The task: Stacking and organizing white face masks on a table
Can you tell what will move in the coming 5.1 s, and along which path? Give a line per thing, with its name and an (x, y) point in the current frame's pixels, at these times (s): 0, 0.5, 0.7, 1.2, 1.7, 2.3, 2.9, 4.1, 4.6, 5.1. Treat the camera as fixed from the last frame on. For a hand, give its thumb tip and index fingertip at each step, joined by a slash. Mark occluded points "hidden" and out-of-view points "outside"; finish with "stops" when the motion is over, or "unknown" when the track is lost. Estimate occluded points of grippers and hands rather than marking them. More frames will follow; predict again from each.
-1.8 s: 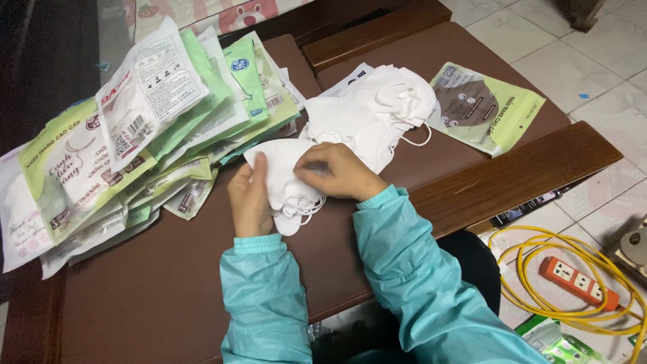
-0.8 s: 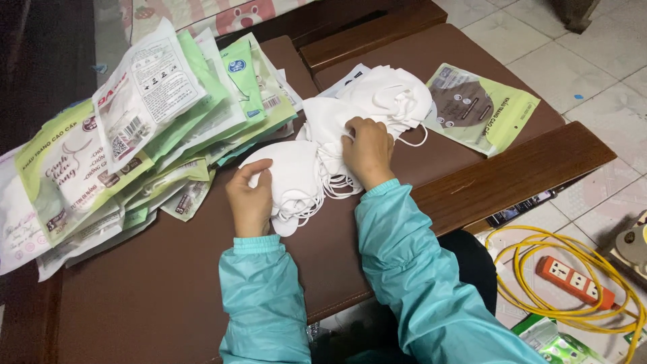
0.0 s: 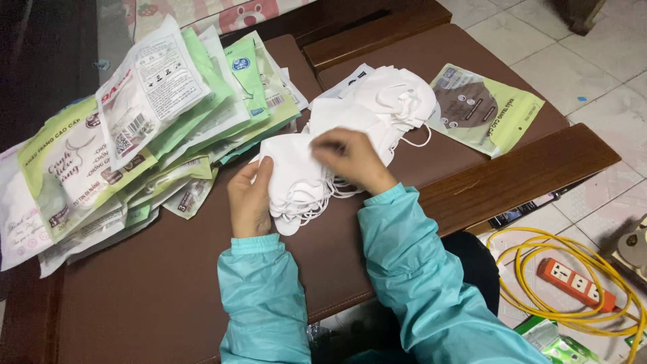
white face mask: hidden (336, 126) (334, 104) (276, 168) hidden hidden hidden hidden hidden hidden
white face mask: hidden hidden hidden hidden (338, 136) (315, 132) (290, 169) hidden hidden hidden
white face mask: hidden hidden hidden hidden hidden hidden hidden (327, 135) (349, 142) (305, 178)
left hand: (269, 157)/(271, 161) (253, 150)/(268, 157) (268, 158)/(266, 164) (263, 155)/(265, 157) (270, 161)/(258, 155) (256, 158)/(254, 155) (264, 166)/(227, 138) (270, 166)/(252, 148) (261, 166)/(259, 153) (281, 161)/(280, 156)
right hand: (316, 155)/(313, 144) (348, 139)/(350, 129) (351, 118)/(353, 112) (308, 171)/(305, 154) (358, 136)/(366, 123) (349, 118)/(353, 112) (337, 137)/(346, 120) (338, 128)/(340, 120) (369, 120)/(374, 119) (311, 142)/(314, 136)

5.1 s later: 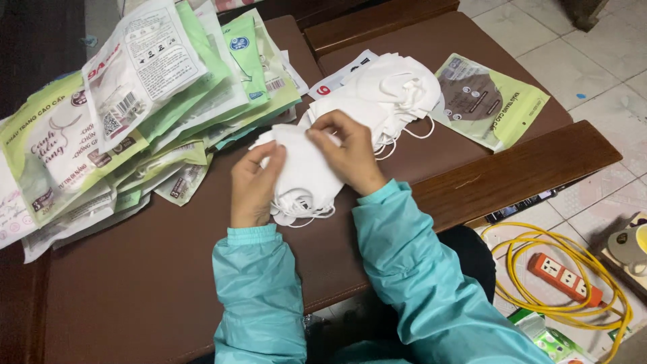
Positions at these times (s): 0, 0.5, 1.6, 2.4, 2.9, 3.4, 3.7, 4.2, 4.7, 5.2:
stack of white face masks: (293, 177) (283, 164) (283, 167) (285, 166) (280, 165) (278, 162) (262, 153) (278, 159) stops
white face mask: (303, 167) (283, 157) hidden hidden hidden hidden hidden hidden hidden hidden
white face mask: hidden (337, 120) (350, 91) (284, 157) hidden hidden hidden hidden hidden hidden
white face mask: hidden hidden hidden (339, 120) (347, 87) (272, 147) (256, 142) hidden hidden hidden
white face mask: hidden hidden hidden hidden hidden hidden (331, 119) (333, 121) (330, 114) (282, 151)
left hand: (278, 148)/(278, 143) (256, 150)/(225, 126) (259, 151)/(256, 140) (262, 152)/(234, 126) (257, 150)/(255, 140) (251, 144)/(243, 138) (241, 147)/(190, 127) (251, 149)/(246, 136) (253, 146)/(256, 139) (247, 143)/(250, 139)
right hand: (310, 130)/(314, 123) (354, 129)/(372, 100) (392, 89)/(392, 81) (356, 129)/(373, 104) (367, 98)/(380, 94) (323, 129)/(336, 116) (327, 156)/(333, 134) (343, 140)/(347, 130) (335, 114)/(341, 109) (351, 121)/(358, 107)

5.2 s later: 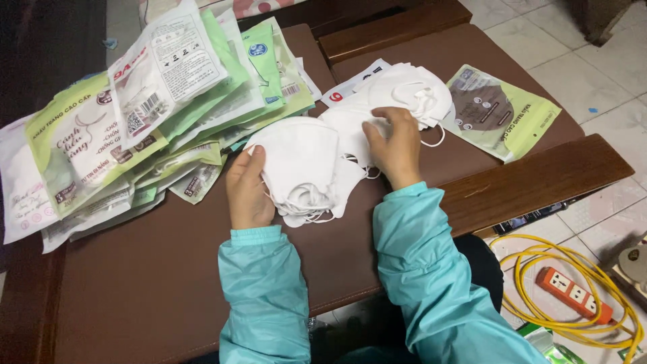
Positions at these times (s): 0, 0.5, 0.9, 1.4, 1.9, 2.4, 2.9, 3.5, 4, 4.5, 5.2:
stack of white face masks: (295, 165) (299, 168) (303, 172) (305, 175) (301, 173) (284, 163) (288, 166) (292, 168) (293, 169) (303, 173) (302, 169)
white face mask: (346, 126) (349, 128) (351, 129) (347, 115) (297, 155) (282, 151) hidden hidden hidden hidden hidden
white face mask: hidden hidden hidden hidden hidden (350, 127) (349, 129) (352, 128) (362, 116) (303, 156) hidden
left hand: (262, 145)/(265, 142) (266, 146)/(270, 143) (274, 148)/(277, 146) (275, 150)/(274, 146) (280, 151)/(261, 136) (260, 153)/(259, 137) (264, 154)/(266, 139) (267, 155)/(271, 140) (268, 156)/(271, 141) (286, 152)/(280, 142) (279, 155)/(280, 142)
right hand: (364, 127)/(371, 114) (368, 142)/(378, 126) (368, 141)/(378, 132) (371, 113)/(384, 101) (328, 138)/(335, 108) (363, 144)/(387, 111) (367, 138)/(376, 123) (370, 137)/(384, 120) (372, 117)/(388, 107) (322, 140)/(338, 114) (376, 111)/(389, 104)

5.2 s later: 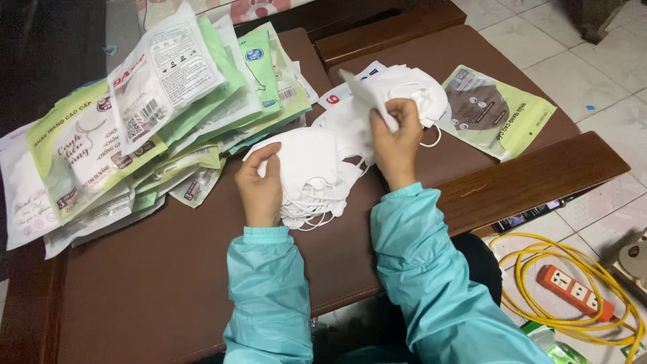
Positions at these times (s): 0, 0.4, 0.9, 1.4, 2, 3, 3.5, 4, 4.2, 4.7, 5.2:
stack of white face masks: (301, 171) (304, 178) (309, 175) (309, 178) (311, 178) (279, 159) (281, 161) (280, 162) (280, 162) (279, 162) (287, 171)
white face mask: (366, 106) (302, 162) (309, 165) hidden hidden hidden hidden hidden hidden hidden hidden
white face mask: hidden hidden (349, 128) (353, 121) (333, 122) (276, 149) hidden hidden hidden hidden hidden
white face mask: hidden hidden hidden hidden hidden hidden hidden (340, 133) (335, 135) (356, 100) (285, 160)
left hand: (277, 158)/(279, 145) (289, 149)/(290, 146) (285, 161)/(283, 144) (286, 164)/(288, 150) (258, 147)/(289, 151) (247, 152)/(242, 142) (249, 152)/(245, 142) (251, 151)/(246, 142) (253, 151)/(247, 142) (254, 153)/(249, 143) (270, 154)/(257, 144)
right hand: (373, 113)/(386, 105) (318, 156)/(326, 126) (368, 140)/(389, 109) (392, 109)/(393, 106) (366, 114)/(368, 110) (320, 167)/(320, 152) (317, 160)/(319, 141) (340, 142)/(354, 121) (334, 154)/(340, 131) (380, 106)/(384, 101) (318, 140)/(322, 131)

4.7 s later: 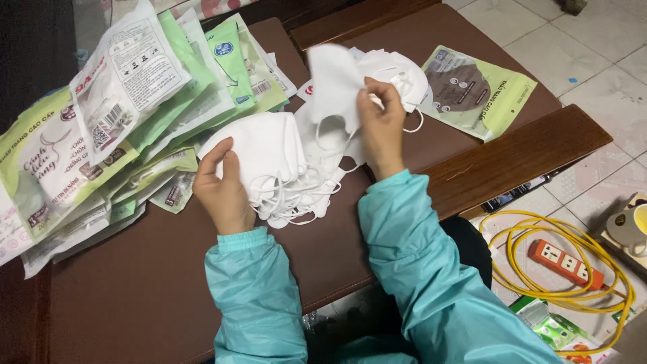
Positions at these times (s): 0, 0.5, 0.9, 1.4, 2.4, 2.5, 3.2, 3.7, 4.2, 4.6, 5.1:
stack of white face masks: (260, 159) (269, 167) (268, 163) (265, 166) (250, 152) (252, 154) (258, 158) (281, 171) (281, 173) (272, 169) (286, 177)
white face mask: (335, 89) (266, 156) hidden hidden hidden hidden hidden hidden hidden hidden hidden
white face mask: hidden hidden (321, 132) (325, 106) (250, 145) hidden hidden hidden hidden hidden hidden
white face mask: hidden hidden hidden hidden (309, 147) (313, 147) (329, 98) (286, 154) (288, 158) (320, 135) (293, 151)
left hand: (232, 152)/(226, 141) (250, 151)/(236, 142) (245, 153)/(216, 132) (237, 155)/(202, 134) (220, 151)/(186, 133) (221, 151)/(188, 133) (235, 161)/(239, 147) (247, 143)/(261, 142) (243, 145)/(255, 145) (238, 152)/(246, 155) (241, 147)/(257, 145)
right hand: (360, 93)/(364, 88) (298, 133)/(302, 124) (327, 146)/(331, 125) (353, 101)/(362, 95) (316, 147)/(331, 117) (319, 149)/(330, 122) (376, 89)/(378, 87) (312, 119)/(315, 113) (308, 124)/(310, 117) (341, 103)/(345, 96) (315, 115)/(319, 108)

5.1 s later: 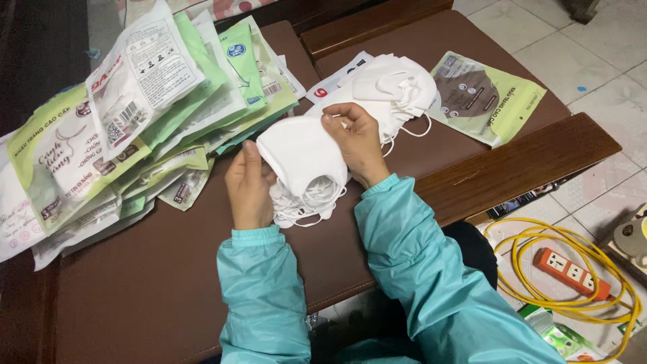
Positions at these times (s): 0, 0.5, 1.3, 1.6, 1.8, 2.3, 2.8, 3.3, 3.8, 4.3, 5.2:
stack of white face masks: (293, 178) (285, 170) (233, 171) (240, 168) (240, 167) (251, 160) (257, 153) (281, 154) (268, 153) (267, 152) (276, 155)
white face mask: (300, 152) (325, 141) hidden hidden hidden hidden hidden hidden hidden hidden hidden
white face mask: hidden hidden (285, 165) (285, 165) (285, 164) (302, 158) (328, 111) (287, 141) (270, 144) hidden hidden
white face mask: hidden hidden hidden hidden hidden hidden hidden hidden (321, 159) (328, 122) (277, 145)
left hand: (250, 147)/(265, 145) (245, 148)/(256, 148) (233, 166)/(229, 150) (222, 154)/(217, 140) (222, 153)/(217, 139) (227, 152)/(224, 139) (227, 153)/(223, 142) (261, 147)/(252, 136) (237, 151)/(231, 142) (241, 152)/(234, 143) (250, 150)/(230, 134)
right hand: (324, 117)/(328, 110) (349, 102)/(353, 90) (314, 131)/(322, 113) (285, 175)/(300, 130) (302, 165)/(303, 138) (319, 147)/(329, 121) (365, 100)/(365, 98) (318, 121)/(321, 118) (321, 152)/(333, 126) (357, 106)/(362, 101) (320, 118)/(323, 121)

